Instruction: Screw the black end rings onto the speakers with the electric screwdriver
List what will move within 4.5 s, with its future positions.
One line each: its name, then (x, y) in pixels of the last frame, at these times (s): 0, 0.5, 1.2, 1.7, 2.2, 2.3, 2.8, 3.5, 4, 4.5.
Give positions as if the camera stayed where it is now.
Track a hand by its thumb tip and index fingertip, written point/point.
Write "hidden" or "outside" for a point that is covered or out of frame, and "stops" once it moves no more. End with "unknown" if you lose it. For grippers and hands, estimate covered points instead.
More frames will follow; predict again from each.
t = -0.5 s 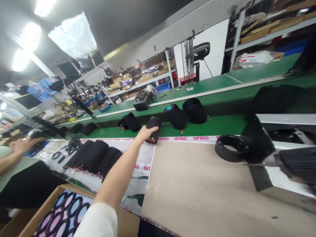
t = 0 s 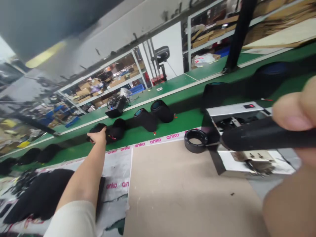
black electric screwdriver: hidden (195, 116) (194, 139) (154, 198) (182, 176) (186, 189) (187, 183) (188, 186) (192, 191) (194, 190)
black cylindrical speaker: (106, 137) (114, 140) (162, 184) (150, 182) (160, 183) (161, 182) (164, 185) (164, 187) (158, 193) (158, 192)
black end ring: (196, 138) (196, 138) (192, 142) (147, 181) (164, 177) (165, 177) (166, 180) stops

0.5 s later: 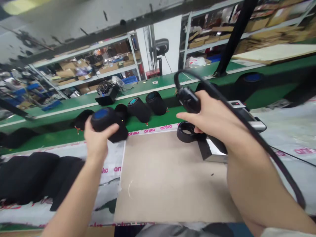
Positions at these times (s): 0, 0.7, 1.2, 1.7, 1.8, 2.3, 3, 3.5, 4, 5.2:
black electric screwdriver: (194, 105) (187, 129) (155, 174) (184, 153) (185, 164) (184, 161) (186, 162) (190, 165) (192, 164) (210, 162)
black cylindrical speaker: (109, 124) (157, 165) (147, 163) (157, 164) (157, 164) (159, 166) (160, 168) (156, 171) stops
black end ring: (187, 130) (184, 132) (146, 161) (159, 160) (159, 160) (161, 162) (162, 164) (164, 162) (163, 162) (176, 163)
left hand: (118, 123)/(99, 114) (168, 184)/(149, 144) (167, 186)/(149, 143) (169, 185)/(148, 144) (171, 184)/(147, 145) (173, 185)/(146, 147) (176, 201)/(146, 146) (163, 206)/(143, 146) (157, 186)/(157, 162) (167, 199)/(154, 152)
right hand: (177, 113)/(188, 105) (180, 133)/(185, 128) (160, 176)/(136, 180) (161, 174)/(161, 138) (158, 189)/(166, 147) (164, 180)/(170, 151) (162, 181)/(166, 144) (161, 182)/(167, 150) (162, 179)/(168, 150) (182, 179)/(185, 146)

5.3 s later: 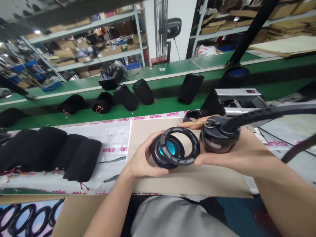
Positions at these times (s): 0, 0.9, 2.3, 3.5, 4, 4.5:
black electric screwdriver: (222, 140) (197, 143) hidden hidden hidden outside
black cylindrical speaker: (166, 151) (168, 153) (196, 143) (211, 144) stops
black end ring: (184, 145) (170, 152) (194, 140) (210, 143) stops
left hand: (171, 177)/(166, 132) (168, 181)/(165, 134) (207, 155)/(191, 125) (226, 162)/(209, 126) (223, 162)/(209, 126) (226, 165)/(211, 126)

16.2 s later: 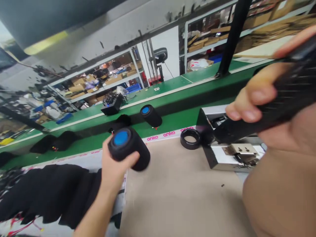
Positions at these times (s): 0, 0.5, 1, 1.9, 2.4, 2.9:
black electric screwdriver: hidden (184, 134) (192, 133) (181, 176) (179, 176) (177, 175)
black cylindrical speaker: (129, 148) (155, 179) (154, 181) (154, 191) (148, 188) (150, 187)
black end ring: (191, 137) (187, 139) (183, 141) (158, 169) (149, 186) (149, 181)
left hand: (135, 147)/(116, 134) (164, 192)/(143, 160) (164, 194)/(141, 158) (175, 214)/(141, 172) (159, 212)/(139, 158) (159, 212)/(140, 158)

